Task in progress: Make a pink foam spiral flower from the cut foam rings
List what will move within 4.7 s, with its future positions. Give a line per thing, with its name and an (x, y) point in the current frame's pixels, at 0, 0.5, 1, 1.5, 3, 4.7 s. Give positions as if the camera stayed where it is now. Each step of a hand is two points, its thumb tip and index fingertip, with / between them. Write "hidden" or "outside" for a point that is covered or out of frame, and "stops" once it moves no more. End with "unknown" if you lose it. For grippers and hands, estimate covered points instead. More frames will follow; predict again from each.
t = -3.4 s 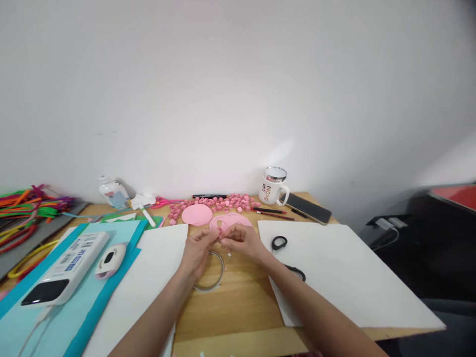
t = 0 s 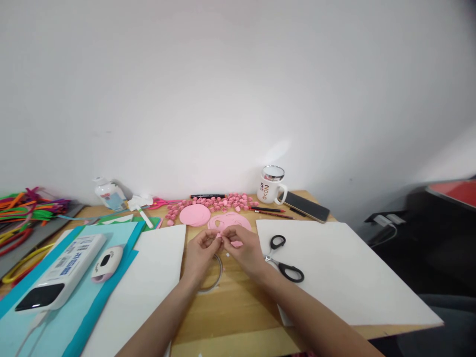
small rolled pink foam flower: (219, 236) (221, 235) (219, 235) (209, 234) (204, 233) (209, 231)
black-handled scissors: (280, 259) (280, 259) (280, 259) (280, 259) (259, 259) hidden
left hand: (224, 238)/(222, 234) (227, 237)/(227, 236) (220, 234)/(218, 230) (212, 233)/(211, 229) stops
right hand: (226, 239)/(223, 237) (226, 237)/(227, 234) (223, 239)/(222, 237) (215, 273)/(214, 269) (271, 267)/(253, 245) unknown

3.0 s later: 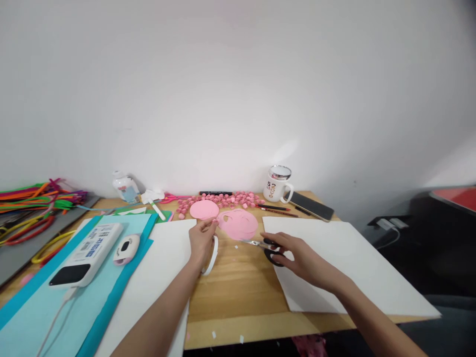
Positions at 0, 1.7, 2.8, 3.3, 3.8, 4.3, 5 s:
small rolled pink foam flower: (215, 224) (219, 223) (227, 227) (229, 230) (233, 234) (238, 239) (235, 236)
thin roll of white tape: (210, 254) (212, 259) (214, 264) stops
black-handled scissors: (268, 248) hidden (279, 252) (279, 252) (279, 252) (287, 246) (287, 246)
left hand: (221, 222)/(218, 220) (222, 224)/(221, 221) (230, 228)/(230, 225) (232, 230)/(232, 226) (234, 236)/(236, 230) (238, 241)/(243, 238) (232, 239)/(241, 235)

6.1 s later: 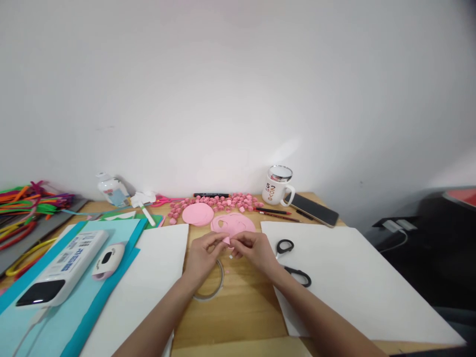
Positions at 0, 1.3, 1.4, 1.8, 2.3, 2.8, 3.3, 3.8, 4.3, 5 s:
small rolled pink foam flower: (228, 241) (226, 241) (226, 241) (218, 231) (226, 241) stops
left hand: (225, 243)/(230, 238) (225, 243)/(231, 239) (225, 243)/(230, 239) (220, 235)/(221, 229) (227, 243)/(228, 236) (231, 246)/(232, 244) (232, 249)/(233, 247) (230, 246)/(232, 244) stops
right hand: (230, 242)/(230, 246) (231, 242)/(230, 247) (231, 243)/(229, 247) (235, 237)/(236, 244) (233, 244)/(231, 245) (234, 242)/(232, 246) (233, 246)/(223, 238) (232, 247)/(224, 239) (233, 244)/(226, 241) (232, 244)/(228, 242)

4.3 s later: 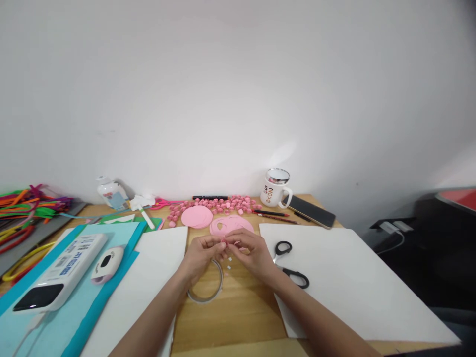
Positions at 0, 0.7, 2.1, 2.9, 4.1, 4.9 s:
small rolled pink foam flower: (225, 241) (225, 241) (225, 242) (227, 243) (255, 215) hidden
left hand: (229, 246)/(230, 243) (230, 247)/(229, 243) (231, 244)/(231, 240) (231, 244)/(232, 246) (216, 243)/(222, 237) (210, 241)/(215, 232)
right hand: (232, 246)/(225, 244) (231, 246)/(227, 244) (232, 246)/(226, 244) (231, 248)/(227, 249) (252, 218)/(252, 217) (229, 240)/(226, 233)

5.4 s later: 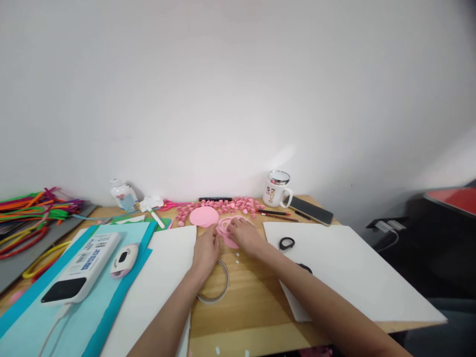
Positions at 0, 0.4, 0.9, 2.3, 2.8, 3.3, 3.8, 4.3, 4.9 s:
pink foam cut spiral: (230, 228) (227, 211) (230, 227) (238, 218) (241, 220) (236, 225) (235, 229) (233, 237) (231, 240)
left hand: (217, 236)/(220, 226) (212, 225)/(210, 218) (216, 222)/(216, 220) (222, 224)/(219, 216) (225, 225)/(226, 236) (227, 229)/(224, 226) (223, 224)/(227, 224) (225, 229)/(221, 227) (227, 228)/(225, 228)
right hand: (230, 234)/(230, 233) (239, 203)/(236, 208) (240, 220)/(237, 222) (242, 225)/(239, 217) (244, 223)/(240, 214) (239, 227)/(234, 217) (238, 229)/(235, 222) (236, 231)/(235, 225) (237, 228)/(234, 226)

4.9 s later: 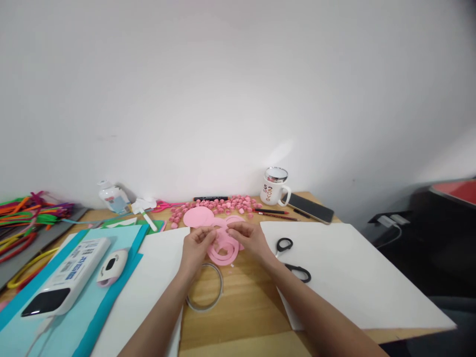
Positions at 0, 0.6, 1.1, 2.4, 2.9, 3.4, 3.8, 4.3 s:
left hand: (219, 232)/(218, 231) (224, 236)/(223, 239) (225, 238)/(224, 241) (225, 237)/(225, 240) (225, 237)/(225, 240) (226, 237)/(226, 240) stops
right hand: (231, 231)/(227, 229) (228, 234)/(224, 238) (227, 241)/(225, 238) (230, 236)/(227, 227) (230, 235)/(228, 226) (230, 236)/(229, 227) (229, 237)/(230, 227) (227, 242)/(230, 230)

